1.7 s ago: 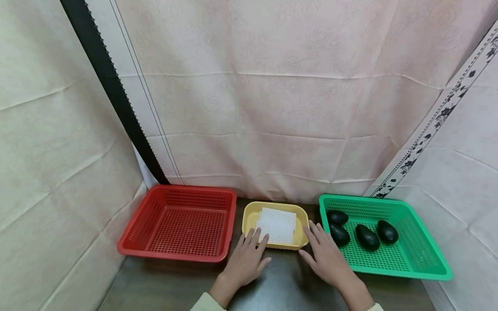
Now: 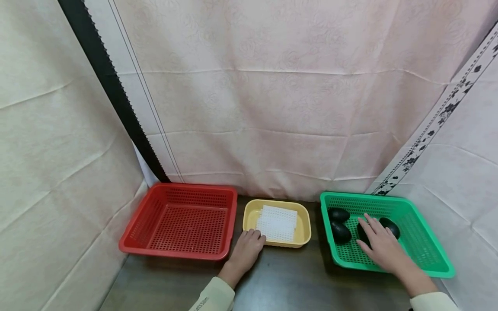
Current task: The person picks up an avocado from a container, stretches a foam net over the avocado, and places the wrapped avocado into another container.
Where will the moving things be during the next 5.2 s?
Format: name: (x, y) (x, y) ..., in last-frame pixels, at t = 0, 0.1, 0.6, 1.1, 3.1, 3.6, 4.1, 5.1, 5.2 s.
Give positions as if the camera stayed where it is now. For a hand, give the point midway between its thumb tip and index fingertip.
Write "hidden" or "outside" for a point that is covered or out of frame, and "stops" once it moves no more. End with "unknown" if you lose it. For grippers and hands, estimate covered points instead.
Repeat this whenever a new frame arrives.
dark avocado: (391, 227) (391, 227) (388, 226) (385, 225) hidden hidden (390, 221) (370, 218) (366, 220)
right hand: (355, 230) (358, 228) (370, 226) (382, 219) unknown

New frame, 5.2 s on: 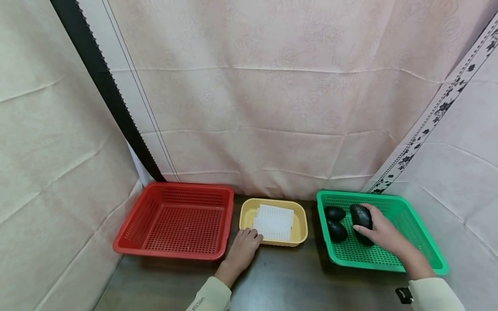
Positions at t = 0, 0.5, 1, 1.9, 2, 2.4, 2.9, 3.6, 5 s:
dark avocado: (362, 219) (338, 228) (319, 246) (302, 273) (301, 273) (297, 275) (296, 274) (295, 274) (299, 272)
right hand: (355, 215) (331, 225) (311, 242) (298, 271) (297, 272) (294, 274) (293, 274) (290, 272) (289, 253)

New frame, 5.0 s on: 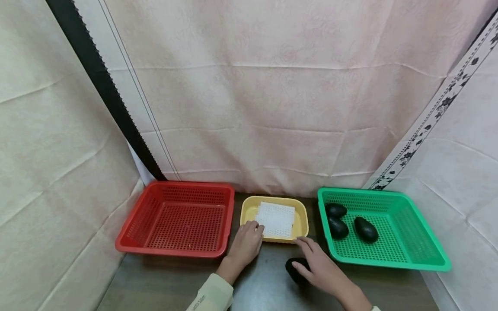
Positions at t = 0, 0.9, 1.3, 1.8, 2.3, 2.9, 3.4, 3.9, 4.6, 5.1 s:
white foam net sleeve: (275, 220) (275, 220) (277, 222) (277, 221) (277, 221) (280, 223) (285, 226) (286, 234) (280, 237) (278, 243)
left hand: (261, 232) (263, 219) (262, 219) (263, 220) (263, 218) (268, 219) (277, 223) (282, 227) (272, 220) (274, 224)
right hand: (290, 251) (289, 230) (291, 228) (294, 225) (294, 224) (293, 221) (291, 227) (289, 231) (290, 241) (290, 245)

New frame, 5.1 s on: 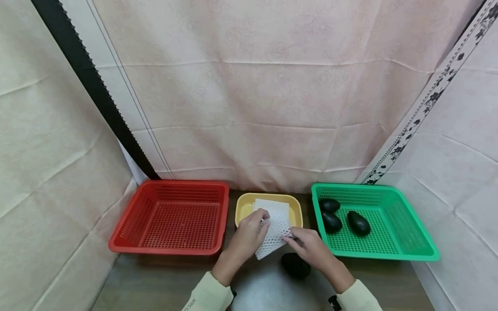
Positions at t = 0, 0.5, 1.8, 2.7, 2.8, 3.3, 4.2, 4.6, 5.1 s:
dark avocado: (296, 266) (296, 266) (296, 266) (296, 266) (296, 266) (296, 266) (296, 264) (297, 262) (299, 251)
white foam net sleeve: (273, 238) (277, 239) (274, 237) (275, 235) (275, 233) (269, 228) (265, 226) stops
left hand: (269, 220) (276, 229) (269, 228) (276, 239) (275, 237) (267, 230) (262, 227) stops
right hand: (284, 240) (283, 231) (285, 235) (285, 236) (288, 234) (290, 251) (293, 260) (293, 259) (295, 249)

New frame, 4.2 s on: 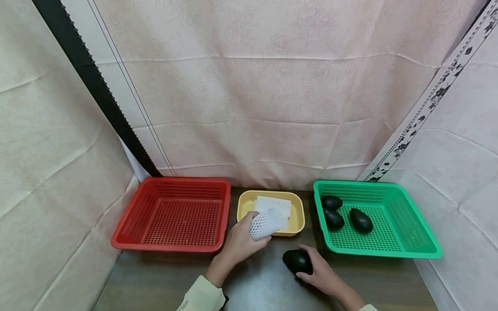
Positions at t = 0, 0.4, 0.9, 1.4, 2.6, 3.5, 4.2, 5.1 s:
dark avocado: (298, 262) (299, 259) (300, 249) (306, 230) (294, 230) (285, 233) (281, 237) (278, 232)
white foam net sleeve: (267, 224) (267, 224) (267, 224) (268, 224) (275, 231) (276, 234) (279, 236) (280, 232)
left hand: (263, 225) (263, 225) (263, 225) (263, 226) (270, 232) (276, 233) (278, 234) (275, 231)
right hand: (294, 258) (294, 256) (297, 246) (304, 229) (290, 230) (287, 233) (282, 235) (288, 232)

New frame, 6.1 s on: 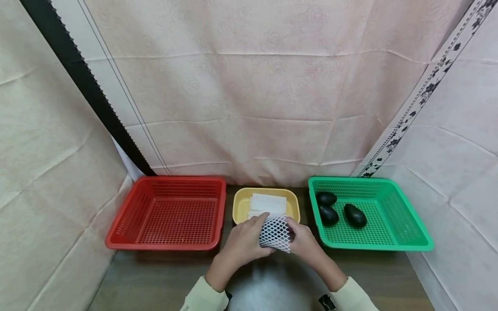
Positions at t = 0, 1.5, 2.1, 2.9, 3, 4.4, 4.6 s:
dark avocado: (275, 233) (219, 201) (201, 198) (202, 206) (202, 206) (207, 214) (207, 214)
white foam net sleeve: (275, 233) (221, 199) (203, 197) (201, 208) (201, 208) (206, 215) (206, 216)
left hand: (271, 231) (216, 202) (198, 202) (202, 206) (202, 206) (205, 207) (202, 203)
right hand: (275, 234) (252, 233) (221, 243) (218, 249) stops

